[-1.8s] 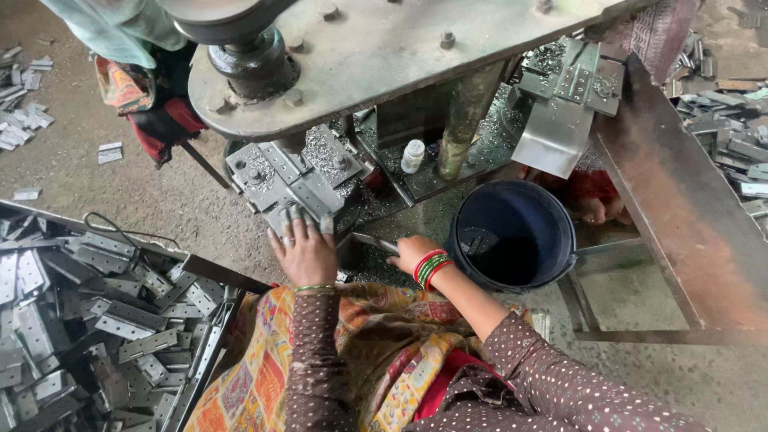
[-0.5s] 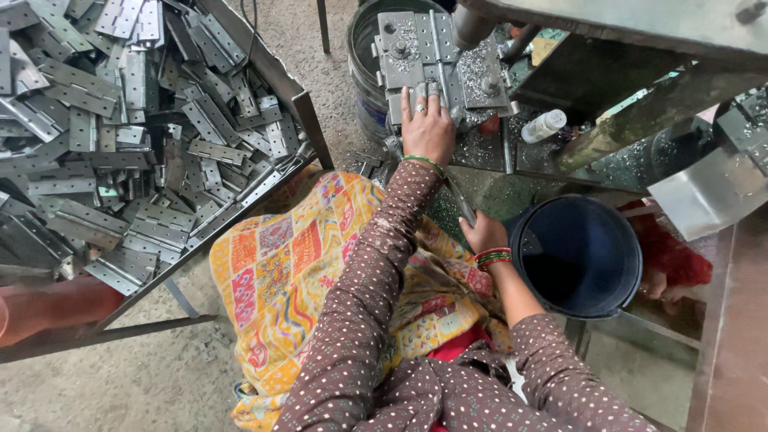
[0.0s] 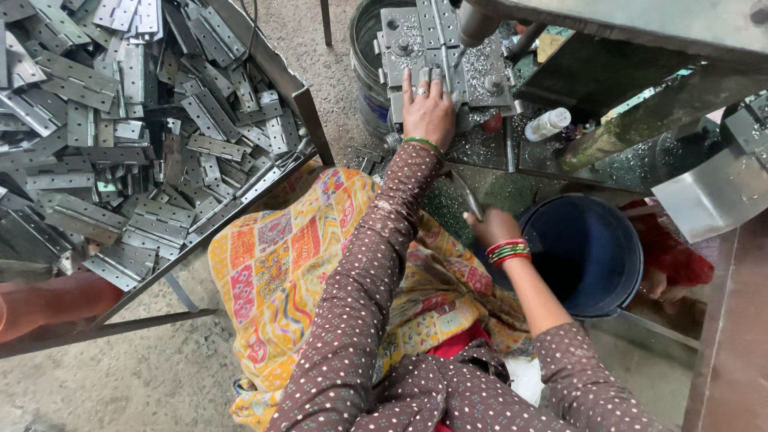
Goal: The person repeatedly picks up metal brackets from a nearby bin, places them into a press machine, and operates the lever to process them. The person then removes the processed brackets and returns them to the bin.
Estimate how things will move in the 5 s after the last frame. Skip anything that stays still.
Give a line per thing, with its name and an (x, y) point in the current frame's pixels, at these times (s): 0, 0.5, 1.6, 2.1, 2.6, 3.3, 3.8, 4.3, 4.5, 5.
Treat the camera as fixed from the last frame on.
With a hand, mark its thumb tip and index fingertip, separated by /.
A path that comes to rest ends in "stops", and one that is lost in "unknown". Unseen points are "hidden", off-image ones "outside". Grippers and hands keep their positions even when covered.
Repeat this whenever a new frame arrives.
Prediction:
metal press lever handle: (470, 199) (477, 185) (466, 199) (480, 185) (477, 187) (472, 187) (465, 198) (465, 197) (465, 192) (465, 187)
steel hinge bracket: (445, 70) (444, 59) (440, 41) (457, 116) (441, 79) (446, 86) (447, 80) (446, 67) (443, 66) (439, 40)
left hand: (444, 98)/(441, 84) (444, 101)/(439, 88) (440, 88)/(435, 80) (453, 142)/(452, 120) (455, 92)/(452, 79) (447, 114)/(439, 93) (447, 114)/(439, 99) (444, 97)/(438, 90) (448, 104)/(442, 96) (447, 93)/(438, 86)

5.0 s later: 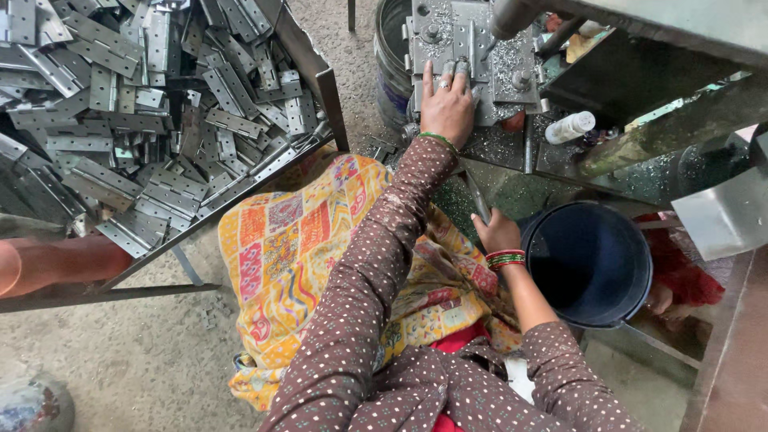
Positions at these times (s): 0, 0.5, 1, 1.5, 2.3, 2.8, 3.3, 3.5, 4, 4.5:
steel hinge bracket: (472, 50) (474, 45) (470, 47) (470, 47) (470, 47) (470, 47) (467, 39) (468, 40) (464, 38) (470, 29)
steel hinge bracket: hidden hidden hidden hidden (271, 120) (456, 105) (467, 90) (468, 89) (466, 89) (472, 73)
left hand: (473, 103)/(464, 96) (474, 93)/(469, 87) (335, 134)/(316, 117) (292, 120)/(279, 111) (273, 134)/(254, 121) (469, 145)/(464, 111) (467, 119)/(460, 94) (465, 119)/(460, 98) (464, 122)/(460, 107) (466, 111)/(463, 94)
right hand: (471, 220)/(487, 226) (472, 221)/(488, 230) (482, 218)/(502, 233) (478, 215)/(498, 231) (478, 214)/(499, 224) (481, 217)/(501, 222) (480, 209)/(505, 213) (483, 208)/(507, 211) (467, 224)/(483, 228) (469, 222)/(485, 228)

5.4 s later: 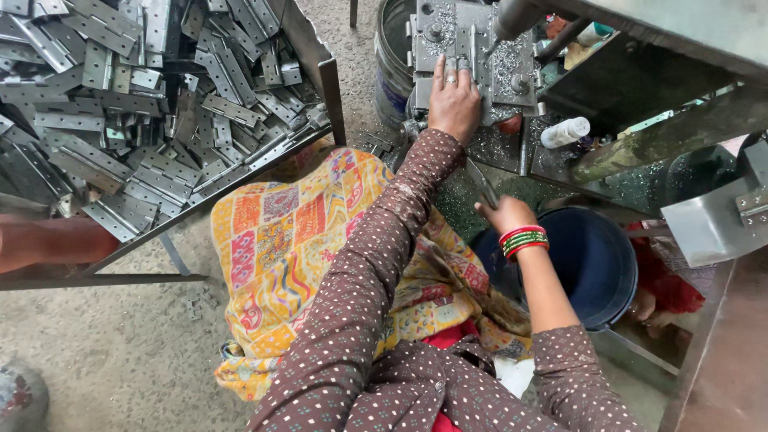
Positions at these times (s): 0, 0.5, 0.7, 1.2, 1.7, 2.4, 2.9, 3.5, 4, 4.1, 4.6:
metal press lever handle: (484, 187) (475, 198) (484, 188) (484, 190) (472, 198) (481, 188) (481, 183) (487, 182) (470, 201) (471, 195) (477, 193)
steel hinge bracket: (473, 53) (474, 48) (473, 36) (474, 37) (474, 33) (494, 109) (470, 59) (472, 91) (474, 78) (474, 72) (475, 60)
left hand: (468, 92)/(463, 85) (469, 89)/(465, 81) (468, 79)/(465, 73) (468, 74)/(463, 76) (470, 73)/(466, 72) (479, 121)/(478, 105) (483, 66)/(479, 61) (470, 124)/(464, 102) (469, 105)/(464, 90) (469, 108)/(464, 95) (469, 92)/(465, 83)
right hand: (477, 210)/(499, 216) (468, 213)/(485, 220) (476, 212)/(497, 218) (477, 207)/(497, 212) (467, 211)/(480, 218) (473, 202)/(491, 206) (473, 202)/(493, 208) (480, 201)/(500, 208) (464, 215)/(478, 221) (465, 214)/(477, 219) (470, 206)/(489, 212)

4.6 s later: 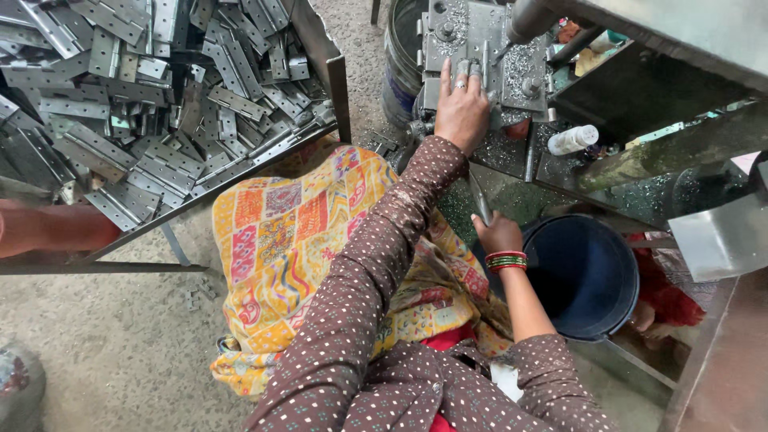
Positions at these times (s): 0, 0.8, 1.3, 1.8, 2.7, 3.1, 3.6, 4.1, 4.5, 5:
steel hinge bracket: (485, 67) (486, 67) (486, 51) (488, 41) (477, 40) (477, 40) (477, 40) (477, 40) (477, 40) (475, 33)
steel hinge bracket: hidden hidden hidden hidden (171, 117) (181, 116) (234, 105) (451, 95) (459, 111) (469, 84)
left hand: (477, 99)/(474, 89) (482, 109)/(475, 103) (476, 89)/(474, 83) (481, 88)/(476, 91) (223, 129)/(190, 119) (206, 118)/(195, 106) (241, 124)/(222, 110) (452, 121)/(466, 87) (462, 157)/(454, 118) (471, 118)/(463, 94)

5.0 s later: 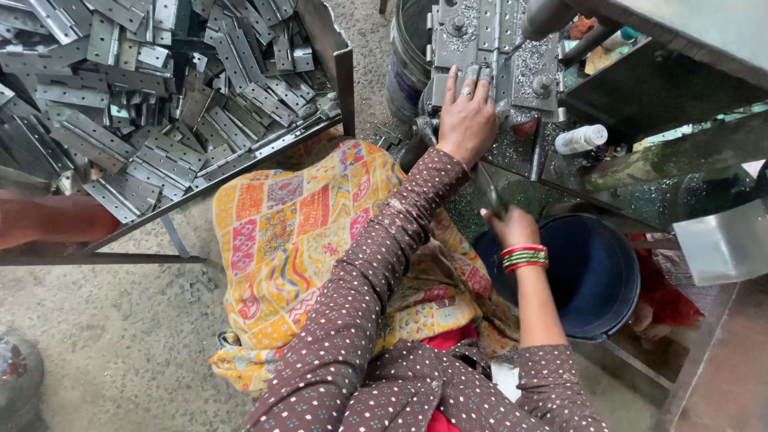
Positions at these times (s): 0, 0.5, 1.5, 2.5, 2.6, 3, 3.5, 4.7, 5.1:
metal press lever handle: (491, 192) (496, 196) (481, 205) (491, 189) (493, 191) (494, 193) (499, 188) (494, 186) (481, 197)
steel hinge bracket: (493, 77) (496, 78) (497, 54) (495, 62) (498, 75) (493, 81) (497, 119) (494, 75) (492, 74)
left hand: (491, 112)/(485, 87) (491, 106)/(488, 87) (484, 85)/(482, 83) (487, 104)/(488, 92) (480, 109)/(494, 84) (482, 101)/(488, 72) (488, 143)/(495, 123) (491, 100)/(484, 79) (487, 111)/(484, 96)
right hand: (482, 213)/(501, 220) (487, 216)/(508, 223) (475, 219)/(487, 226) (484, 211)/(505, 220) (483, 209)/(506, 217) (483, 208)/(504, 214) (488, 204)/(512, 209) (486, 207)/(508, 215) (474, 212)/(489, 220)

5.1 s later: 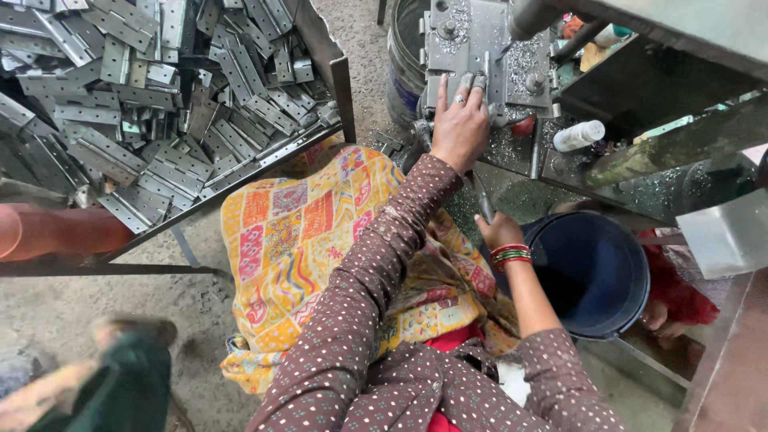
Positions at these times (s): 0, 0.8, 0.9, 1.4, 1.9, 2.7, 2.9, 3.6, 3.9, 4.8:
metal press lever handle: (484, 199) (491, 191) (486, 196) (492, 193) (481, 201) (489, 193) (485, 192) (494, 185) stops
steel hinge bracket: (486, 78) (485, 67) (487, 68) (488, 63) (485, 54) (489, 36) stops
steel hinge bracket: hidden hidden hidden hidden hidden hidden hidden (244, 98) (245, 99) (436, 64)
left hand: (483, 114)/(479, 100) (482, 114)/(478, 106) (483, 113)/(479, 102) (482, 105)/(480, 100) (486, 102)/(478, 90) (380, 135)/(371, 111) (283, 138)/(277, 114) (264, 108)/(269, 97) (268, 112)/(270, 105) (406, 86)/(414, 69)

